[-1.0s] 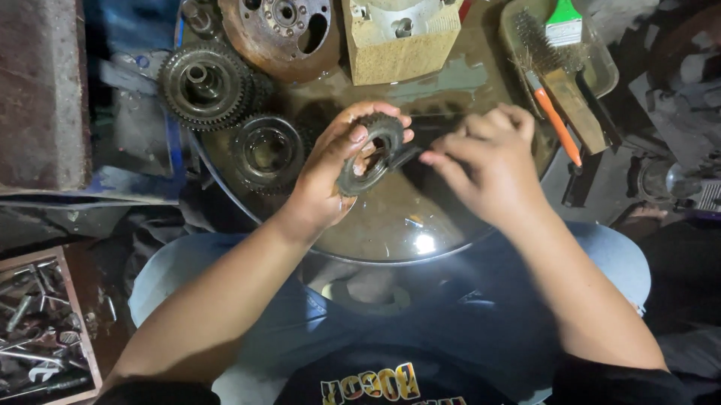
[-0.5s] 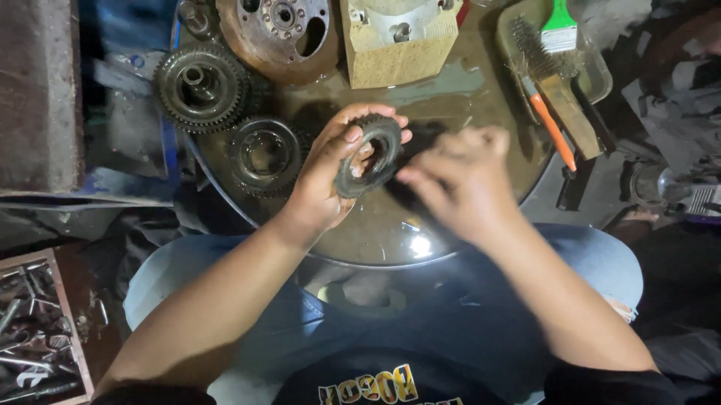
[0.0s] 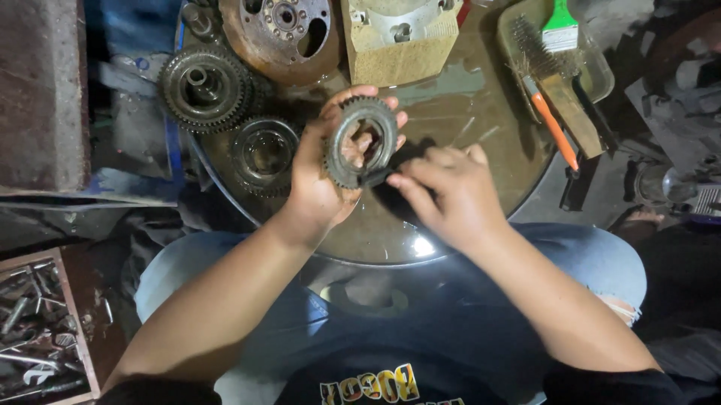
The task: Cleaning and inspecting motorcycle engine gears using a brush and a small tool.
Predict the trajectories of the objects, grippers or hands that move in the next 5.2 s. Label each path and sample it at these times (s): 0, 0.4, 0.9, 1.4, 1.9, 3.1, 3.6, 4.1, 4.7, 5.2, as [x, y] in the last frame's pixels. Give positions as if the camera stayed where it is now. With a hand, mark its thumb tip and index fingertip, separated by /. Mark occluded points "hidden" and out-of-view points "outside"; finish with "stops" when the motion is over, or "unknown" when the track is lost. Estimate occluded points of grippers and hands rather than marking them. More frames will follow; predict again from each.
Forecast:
toothed metal ring gear: [362, 142] [358, 135] [371, 121] [392, 84] [406, 68] [368, 106] [362, 107] [362, 114] [367, 118] [368, 121]
small black brush: [382, 175] [382, 172] [416, 129] [439, 108] [470, 84] [428, 116] [382, 153] [411, 128] [401, 141] [403, 142]
left hand: [338, 114]/[372, 93] [332, 107]/[364, 83] [344, 84]/[381, 61] [357, 35]/[410, 4] [362, 7]/outside [337, 60]/[382, 41] [329, 57]/[376, 48] [328, 76]/[377, 57] [329, 81]/[384, 61] [329, 82]/[387, 65]
right hand: [393, 182]/[402, 179] [392, 186]/[400, 186] [426, 145]/[446, 158] [453, 126]/[479, 141] [493, 107]/[519, 117] [446, 135]/[466, 144] [399, 173]/[419, 172] [423, 146]/[442, 148] [416, 161]/[437, 168] [410, 169]/[430, 169]

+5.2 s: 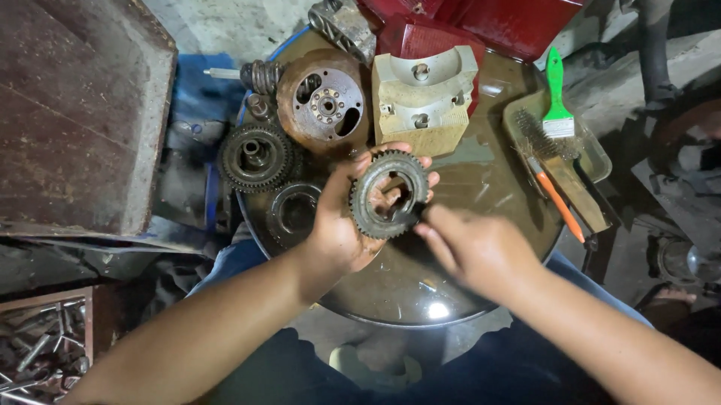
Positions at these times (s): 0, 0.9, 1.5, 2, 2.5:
toothed metal ring gear: [389, 194] [394, 190] [401, 200] [417, 214] [418, 220]
small black brush: [418, 210] [436, 196] [412, 236] [416, 229] [427, 215]
left hand: [359, 162]/[406, 151] [351, 143]/[414, 149] [357, 148]/[420, 159] [404, 176]/[445, 181] [407, 188]/[446, 188]
right hand: [423, 234]/[441, 236] [452, 211]/[473, 215] [427, 252]/[445, 250] [428, 242]/[444, 240] [437, 231]/[448, 228]

